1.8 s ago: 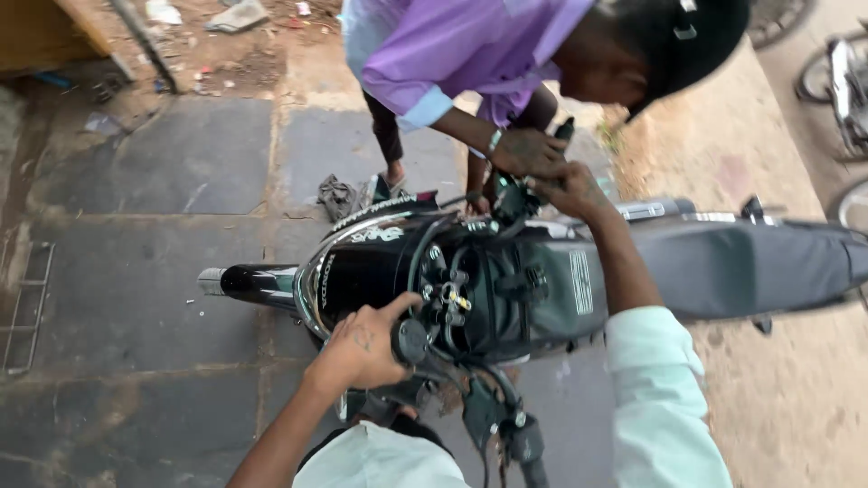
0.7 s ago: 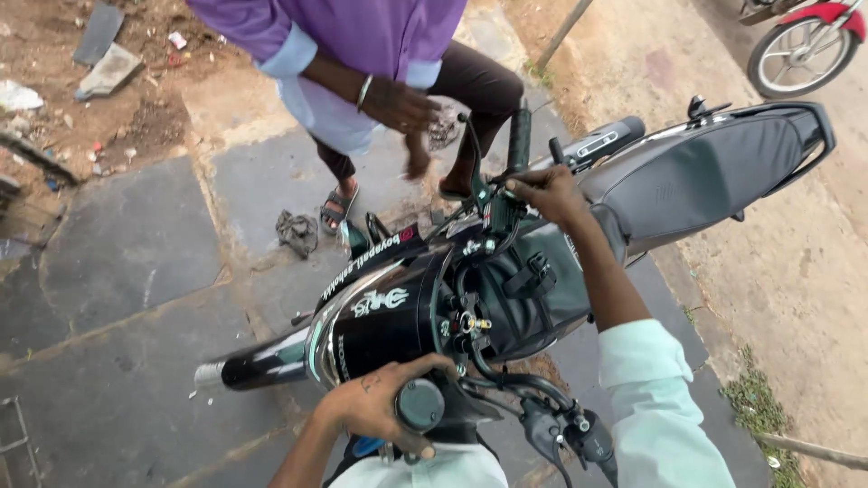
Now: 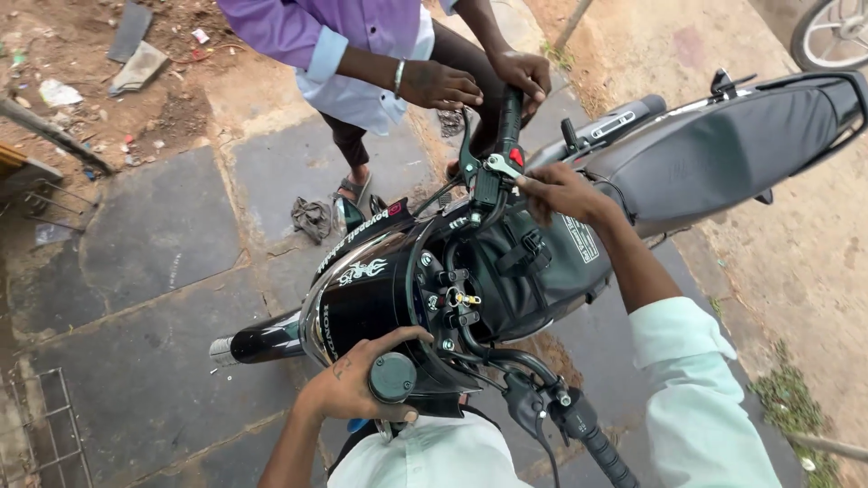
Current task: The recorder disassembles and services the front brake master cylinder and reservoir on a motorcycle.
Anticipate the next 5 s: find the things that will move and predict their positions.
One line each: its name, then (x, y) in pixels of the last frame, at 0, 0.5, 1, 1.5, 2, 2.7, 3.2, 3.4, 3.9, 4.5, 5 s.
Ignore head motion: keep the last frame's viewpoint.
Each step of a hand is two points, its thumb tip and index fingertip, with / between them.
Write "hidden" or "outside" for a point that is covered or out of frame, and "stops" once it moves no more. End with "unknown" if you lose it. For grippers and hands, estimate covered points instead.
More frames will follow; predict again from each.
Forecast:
brake fluid reservoir with black cap and blue hose: (392, 380) (367, 381) (341, 397) (348, 394) (358, 414) (304, 468) outside outside outside outside outside
small open-ended steel spanner: (507, 169) (505, 155) (471, 171) (427, 163) (419, 165) (452, 273) outside hidden hidden outside outside
left hand: (406, 423)/(425, 341) (387, 421)/(415, 336) (354, 436)/(386, 372) (361, 433)/(363, 375) (373, 449)/(376, 389) (323, 476)/(314, 435) outside outside outside outside outside
right hand: (514, 185)/(533, 207) (512, 192)/(512, 208) (495, 237)/(515, 229) (490, 235)/(516, 229) (491, 245)/(517, 239) (528, 230)/(543, 243) (334, 404)/(350, 407) outside outside outside outside

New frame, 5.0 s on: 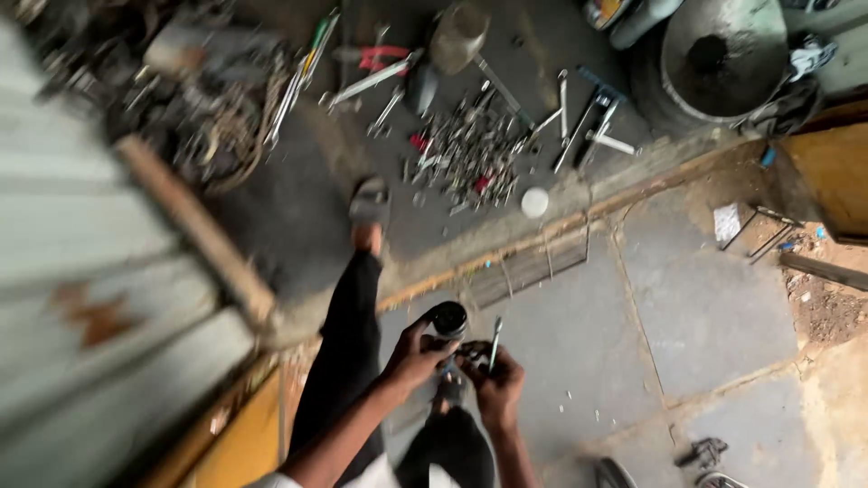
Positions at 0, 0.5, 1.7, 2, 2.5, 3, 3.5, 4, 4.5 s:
brake fluid reservoir with black cap and blue hose: (445, 325) (413, 173) (446, 165) (446, 160) (439, 146) (440, 144) (438, 147) (435, 146) (436, 161)
small open-ended steel spanner: (494, 346) (464, 193) (439, 151) stops
short silver bolt: hidden hidden hidden hidden hidden hidden hidden (503, 127) (484, 189)
left hand: (456, 344)/(445, 316) (427, 183)/(408, 171) (462, 173)/(449, 166) (462, 167)/(449, 161) (455, 150)/(427, 143) (457, 149)/(436, 143) (456, 151)/(433, 144) (454, 152)/(430, 145) (457, 171)/(432, 153)
right hand: (460, 354)/(469, 343) (445, 226)/(446, 234) (493, 159)/(503, 146) (504, 167)/(497, 152) (501, 164)/(512, 146) (484, 156)/(483, 155) (504, 139)/(501, 129) (504, 131)/(507, 127) (480, 193)/(483, 189)

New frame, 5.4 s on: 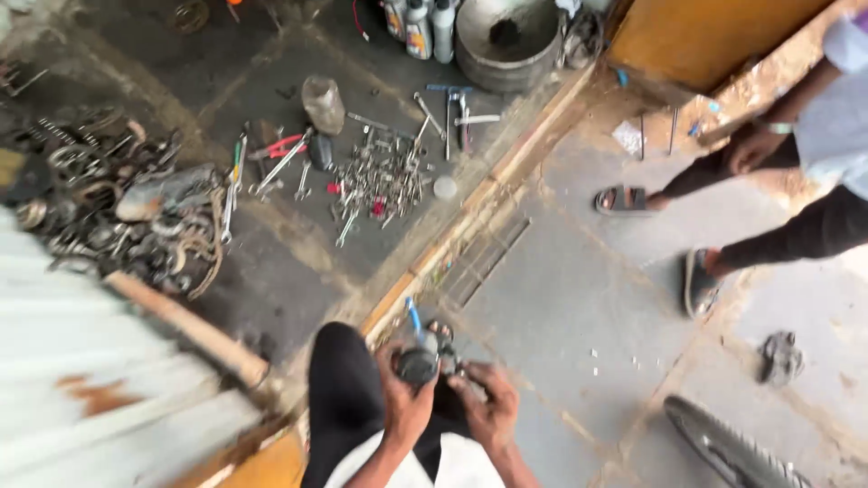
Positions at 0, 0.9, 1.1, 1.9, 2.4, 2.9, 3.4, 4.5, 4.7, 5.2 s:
brake fluid reservoir with black cap and blue hose: (419, 363) outside outside outside outside outside outside outside outside outside
short silver bolt: (461, 369) hidden hidden hidden outside outside hidden hidden hidden hidden
left hand: (438, 367)/(405, 345) outside outside outside outside outside outside outside outside outside
right hand: (451, 387)/(463, 375) outside outside outside outside outside outside outside outside outside

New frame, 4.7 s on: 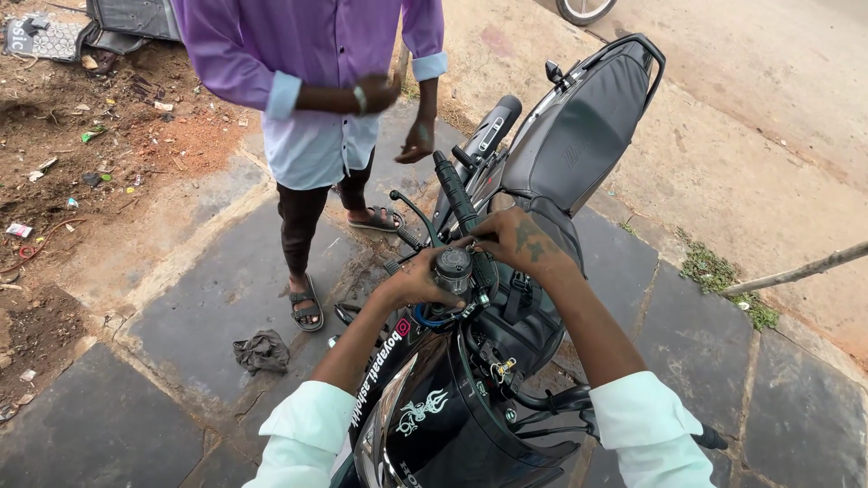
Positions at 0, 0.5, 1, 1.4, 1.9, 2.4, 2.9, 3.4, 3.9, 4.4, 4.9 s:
right hand: (479, 249)/(471, 234) (482, 249)/(463, 244) (483, 248)/(475, 235) (480, 248)/(472, 228) (486, 242)/(471, 235) (478, 242)/(481, 233) (471, 235)/(478, 225) (480, 250)/(478, 236) (466, 240)/(496, 246) (472, 246)/(486, 238) (468, 240)/(488, 239)

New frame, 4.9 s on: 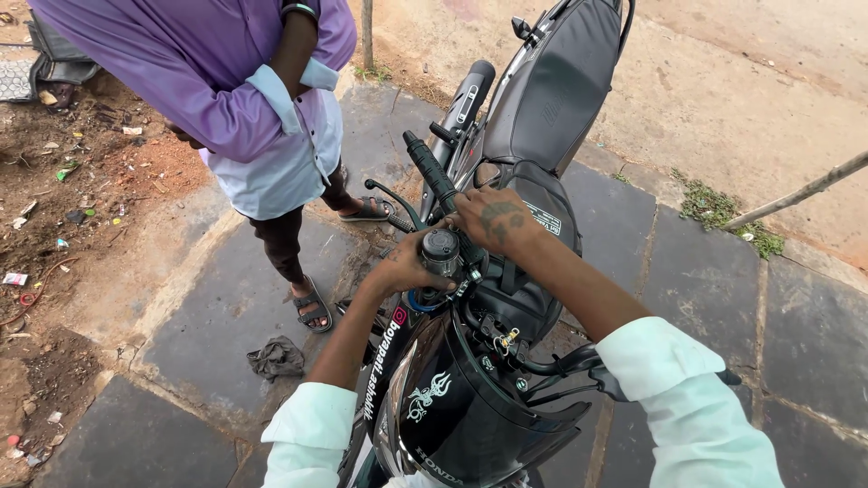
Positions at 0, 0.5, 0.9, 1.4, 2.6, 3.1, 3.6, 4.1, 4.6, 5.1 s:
brake fluid reservoir with black cap and blue hose: (439, 252) (439, 250) (439, 254) (434, 253) (282, 404) outside outside outside outside hidden
short silver bolt: hidden hidden hidden hidden (549, 379) (536, 430) hidden hidden hidden hidden
left hand: (452, 290)/(447, 221) (452, 287)/(447, 220) (453, 293)/(446, 221) (447, 294)/(444, 229) (314, 410)/(293, 370) outside outside outside outside outside
right hand: (450, 218)/(470, 214) (441, 218)/(466, 211) (446, 229)/(462, 207) (439, 225)/(471, 222) (560, 397)/(549, 381) (552, 434)/(535, 423) unknown

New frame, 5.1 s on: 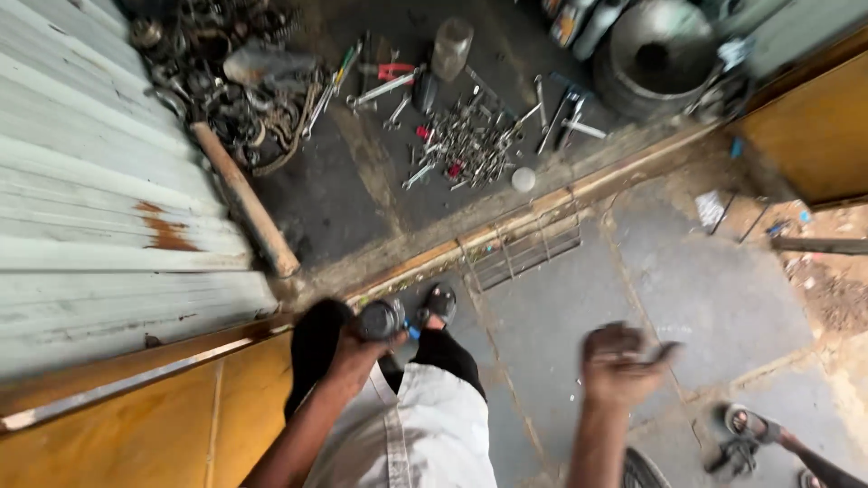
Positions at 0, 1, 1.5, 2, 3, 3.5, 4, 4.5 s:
brake fluid reservoir with black cap and blue hose: (382, 321) (376, 155) (377, 74) (366, 66) (366, 68) (370, 68) (388, 84) (416, 152)
left hand: (402, 344)/(391, 324) (389, 156)/(380, 159) (392, 80)/(383, 79) (381, 70)/(371, 72) (379, 72)/(368, 80) (382, 74)/(371, 79) (392, 92)/(380, 94) (412, 151)/(410, 146)
right hand: (683, 348)/(638, 352) (426, 199)/(431, 200) (420, 167)/(424, 168) (403, 167)/(412, 171) (418, 151)/(422, 147) (413, 144)/(435, 127) (406, 171)/(408, 150) (411, 166)/(419, 166)

